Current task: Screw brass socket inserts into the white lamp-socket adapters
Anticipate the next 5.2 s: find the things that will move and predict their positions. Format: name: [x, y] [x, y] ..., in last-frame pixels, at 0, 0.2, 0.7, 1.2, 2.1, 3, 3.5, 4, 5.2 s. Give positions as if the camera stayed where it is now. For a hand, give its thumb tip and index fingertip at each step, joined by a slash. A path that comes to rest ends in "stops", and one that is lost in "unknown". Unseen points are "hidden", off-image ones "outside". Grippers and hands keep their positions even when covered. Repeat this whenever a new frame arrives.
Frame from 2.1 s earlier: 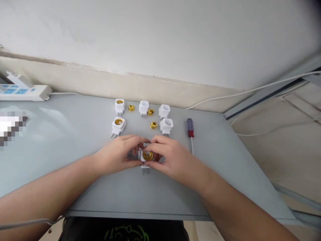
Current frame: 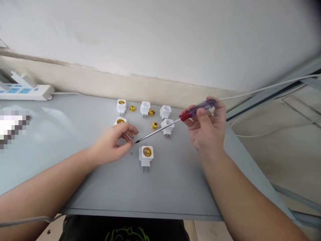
screwdriver with purple and red handle: [183, 117] [185, 116] [187, 116] [189, 116] [191, 116] [206, 117] [193, 116] [175, 116] [181, 110]
left hand: [131, 142]/[136, 135] [136, 145]/[139, 136] [138, 145]/[136, 140] [138, 144]/[135, 142] [136, 141]/[137, 140] [142, 153]/[143, 142] [143, 160]/[151, 151] stops
right hand: [199, 108]/[209, 100] [204, 106]/[211, 99] [210, 105]/[218, 98] [210, 107]/[219, 97] [213, 105]/[225, 96] [213, 112]/[271, 88] [190, 119]/[281, 71] [171, 133]/[230, 74] [182, 104]/[229, 79]

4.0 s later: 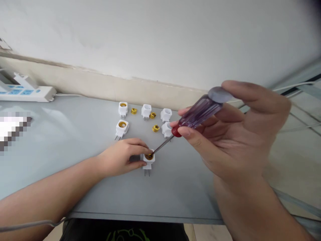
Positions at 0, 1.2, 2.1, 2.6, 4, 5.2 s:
screwdriver with purple and red handle: [183, 125] [186, 125] [193, 129] [189, 129] [188, 129] [193, 128]
right hand: [175, 138]/[236, 89] [188, 113]/[235, 93] [201, 116]/[243, 93] [213, 115]/[215, 99] [209, 114]/[214, 95] [205, 113]/[234, 97]

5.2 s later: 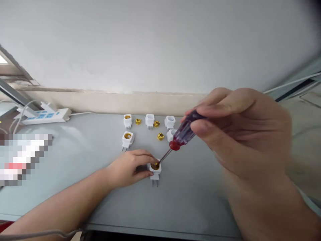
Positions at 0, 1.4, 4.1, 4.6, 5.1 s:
screwdriver with purple and red handle: [179, 140] [174, 133] hidden [196, 118] hidden
tiny metal screw: hidden [145, 164] [140, 149] [142, 152] hidden
left hand: [153, 174]/[159, 164] [140, 166]/[148, 151] [141, 153]/[143, 145] [144, 155]/[142, 147] [151, 177]/[155, 157]
right hand: [189, 126]/[203, 114] [172, 139]/[198, 97] unknown

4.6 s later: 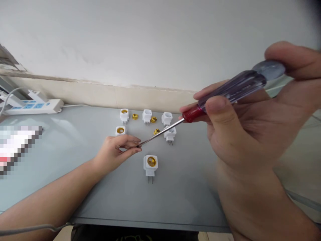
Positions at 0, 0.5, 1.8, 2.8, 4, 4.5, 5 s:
screwdriver with purple and red handle: [201, 110] hidden [171, 132] [171, 138] [172, 145] [179, 145] [171, 145]
left hand: [140, 150]/[139, 142] [146, 171]/[151, 152] [141, 170]/[153, 160] [142, 169]/[155, 163] [143, 169]/[155, 162] stops

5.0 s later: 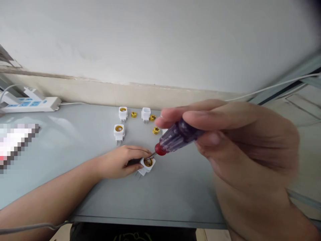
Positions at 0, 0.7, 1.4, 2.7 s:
right hand: [186, 136]/[183, 114] [153, 168]/[177, 102] [193, 132]/[205, 115] [172, 136]/[193, 134]

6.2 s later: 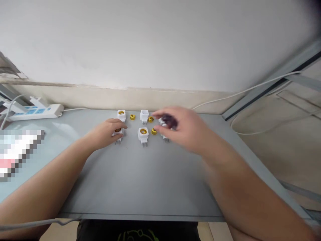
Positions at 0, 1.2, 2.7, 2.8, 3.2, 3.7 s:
screwdriver with purple and red handle: hidden [159, 125] [170, 116] [169, 119] [173, 119] [173, 119]
white lamp-socket adapter: [144, 116] [134, 116] [142, 154] stops
brass socket insert: [132, 116] hidden [135, 132] [133, 139] [133, 145] [133, 145]
left hand: [122, 134]/[126, 129] [132, 117]/[136, 109] [130, 132]/[131, 136] [129, 139]/[130, 143] [126, 133]/[129, 125] [126, 128]/[125, 117]

